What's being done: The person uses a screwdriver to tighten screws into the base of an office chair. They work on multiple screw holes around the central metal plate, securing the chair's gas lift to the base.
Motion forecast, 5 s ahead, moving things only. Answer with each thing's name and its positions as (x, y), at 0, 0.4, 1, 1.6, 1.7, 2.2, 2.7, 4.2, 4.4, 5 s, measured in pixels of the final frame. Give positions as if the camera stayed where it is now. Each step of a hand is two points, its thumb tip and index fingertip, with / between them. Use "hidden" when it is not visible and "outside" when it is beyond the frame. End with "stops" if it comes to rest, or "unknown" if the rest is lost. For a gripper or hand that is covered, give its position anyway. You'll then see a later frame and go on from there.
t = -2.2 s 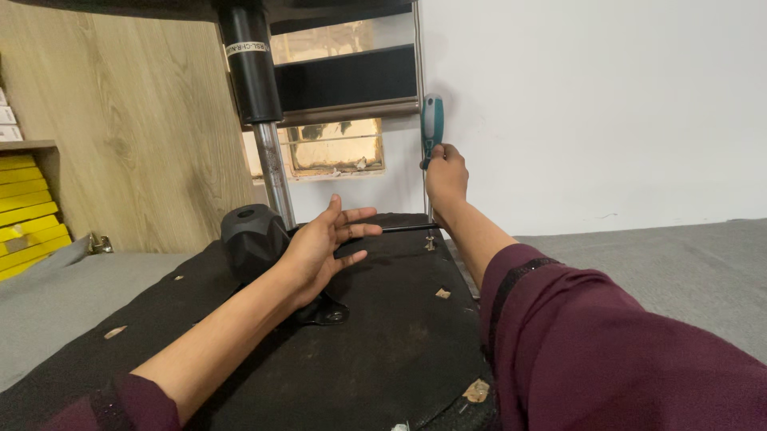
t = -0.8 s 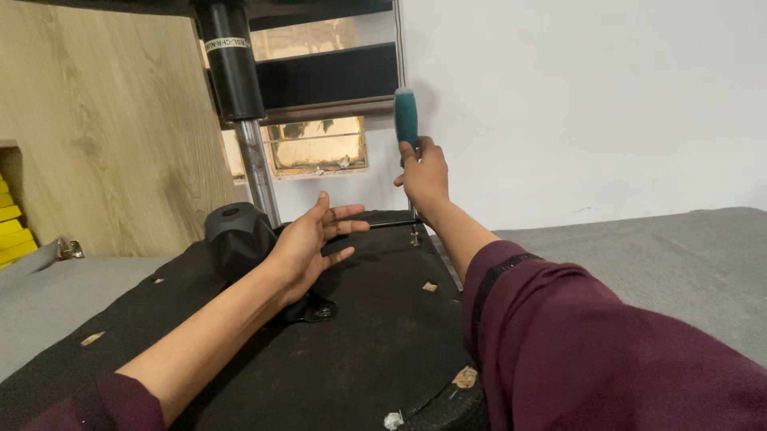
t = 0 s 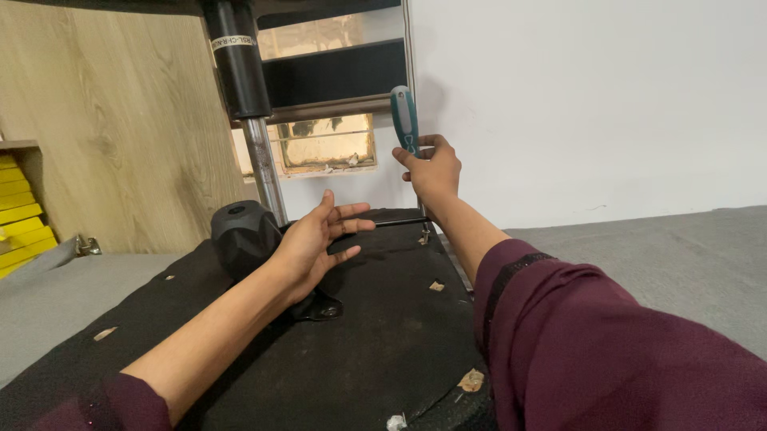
right hand: (399, 153)/(417, 146) (406, 144)/(418, 145) (405, 144)/(415, 146) (422, 138)/(422, 135) (407, 144)/(426, 145) (409, 142)/(423, 138) (418, 142)/(425, 146) (403, 147)/(415, 140) (419, 141)/(416, 139) (390, 171)/(415, 165)

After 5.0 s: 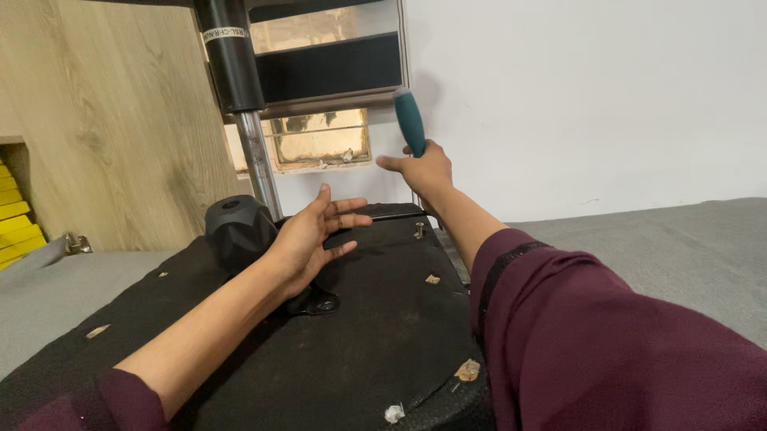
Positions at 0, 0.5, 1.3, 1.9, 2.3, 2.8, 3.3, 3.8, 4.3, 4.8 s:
teal and grey screwdriver: (418, 152) (425, 191) (420, 192) (413, 190) (413, 194) (414, 194) (414, 194) (412, 192) (427, 179) (520, 208)
long metal screw: (419, 229) (420, 229) (422, 228) (421, 226) (421, 226) (421, 226) (419, 227) (420, 225) (417, 208) (509, 251)
left hand: (323, 186)/(370, 207) (326, 187)/(371, 208) (325, 188)/(371, 209) (325, 186)/(371, 208) (324, 186)/(371, 207) (325, 186)/(370, 208) (326, 187)/(370, 209) (325, 186)/(371, 209) (325, 187)/(369, 208) (385, 241)/(384, 233)
right hand: (385, 164)/(411, 157) (409, 226)/(424, 215) (411, 217)/(417, 213) (413, 204)/(415, 208) (416, 206)/(416, 216) (419, 202)/(415, 212) (418, 209)/(421, 216) (417, 205)/(417, 210) (422, 197)/(427, 185) (510, 235)/(520, 224)

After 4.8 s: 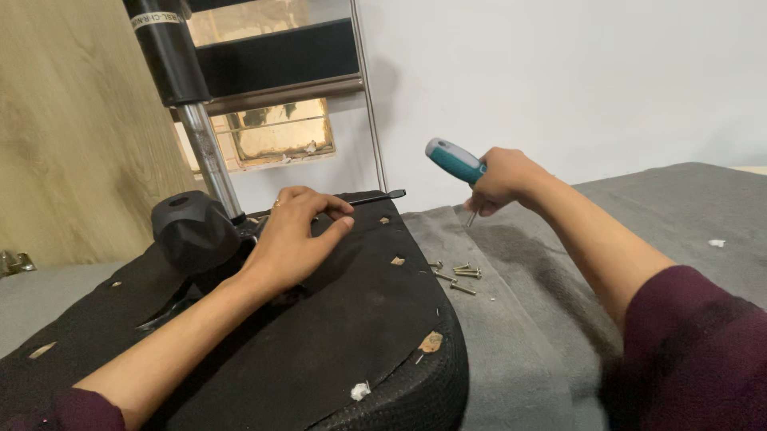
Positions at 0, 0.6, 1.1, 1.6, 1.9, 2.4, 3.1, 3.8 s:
teal and grey screwdriver: (481, 178) (472, 213) (385, 141) (360, 197) (360, 194) (361, 203) (338, 213) (350, 191)
chair gas lift with mounting plate, knob and lever: (213, 169) (213, 169) (213, 169) (212, 167) (210, 164) (188, 170) (168, 174) (164, 170)
left hand: (346, 222)/(346, 214) (360, 252)/(363, 248) (348, 251)/(353, 247) (298, 259)/(327, 224) (287, 255)/(323, 219) (249, 254)/(294, 224) (221, 246)/(247, 238) (228, 202)/(245, 205)
right hand: (473, 206)/(482, 195) (447, 234)/(469, 231) (366, 135)/(377, 145) (332, 186)/(343, 195) (342, 197)/(366, 191) (343, 203)/(364, 201) (314, 218)/(326, 219) (320, 181)/(340, 192)

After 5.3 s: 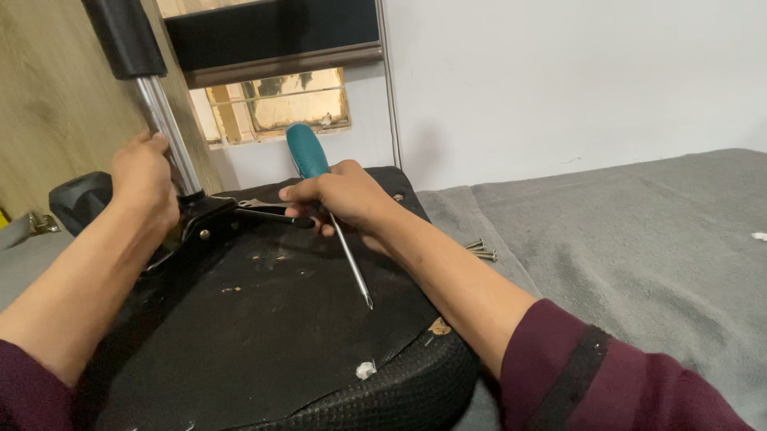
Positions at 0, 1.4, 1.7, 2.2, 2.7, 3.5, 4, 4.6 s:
teal and grey screwdriver: (324, 192) (323, 185) (347, 125) (316, 138) (305, 158) stops
chair gas lift with mounting plate, knob and lever: (174, 146) (210, 142) (212, 141) (214, 142) (213, 141) (215, 140) (212, 139) (209, 134)
left hand: (161, 129)/(163, 124) (183, 116)/(206, 125) (186, 112)/(211, 125) (184, 113)/(215, 126) (185, 114)/(235, 128) (187, 117)/(233, 132) (195, 119)/(218, 125) (293, 192)/(289, 157)
right hand: (289, 196)/(295, 205) (320, 146)/(314, 157) (347, 104)/(363, 104) (304, 133)/(334, 122) (304, 141)/(305, 133) (290, 144)/(299, 148) (299, 141)/(311, 138) (291, 137)/(305, 144)

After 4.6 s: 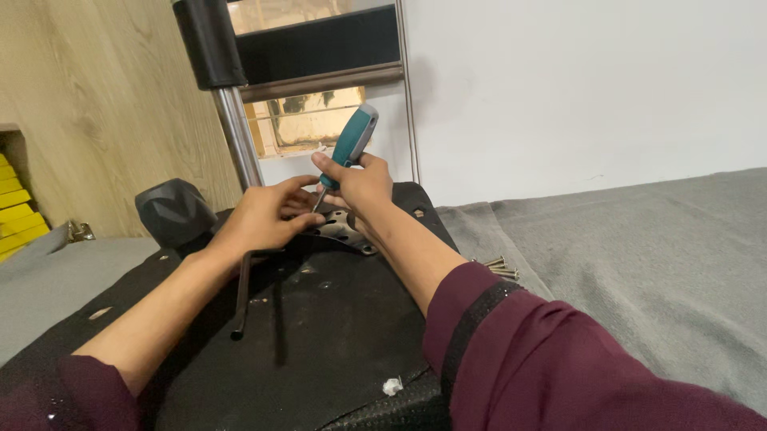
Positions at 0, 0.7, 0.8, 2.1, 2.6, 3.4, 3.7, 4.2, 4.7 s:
left hand: (318, 211)/(315, 176) (318, 208)/(317, 195) (318, 216)/(312, 204) (315, 212)/(317, 203) (314, 210)/(318, 199) (310, 213)/(316, 198) (309, 208)/(316, 202) (316, 215)/(313, 206) (318, 213)/(306, 205)
right hand: (318, 157)/(330, 163) (341, 120)/(354, 104) (338, 117)/(351, 113) (357, 122)/(367, 127) (348, 124)/(368, 107) (367, 132)/(384, 109) (371, 133)/(381, 110) (375, 129)/(372, 104) (368, 124)/(362, 100)

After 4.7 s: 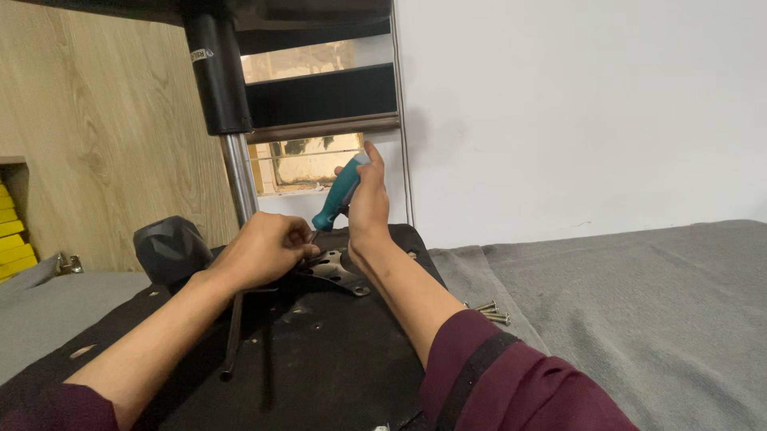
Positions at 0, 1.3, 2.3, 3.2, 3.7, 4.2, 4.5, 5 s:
right hand: (364, 169)/(360, 147) (338, 171)/(350, 140) (362, 176)/(357, 160) (329, 170)/(333, 168) (326, 172)/(336, 163) (336, 175)/(343, 169) (351, 172)/(334, 175) (339, 165)/(331, 169)

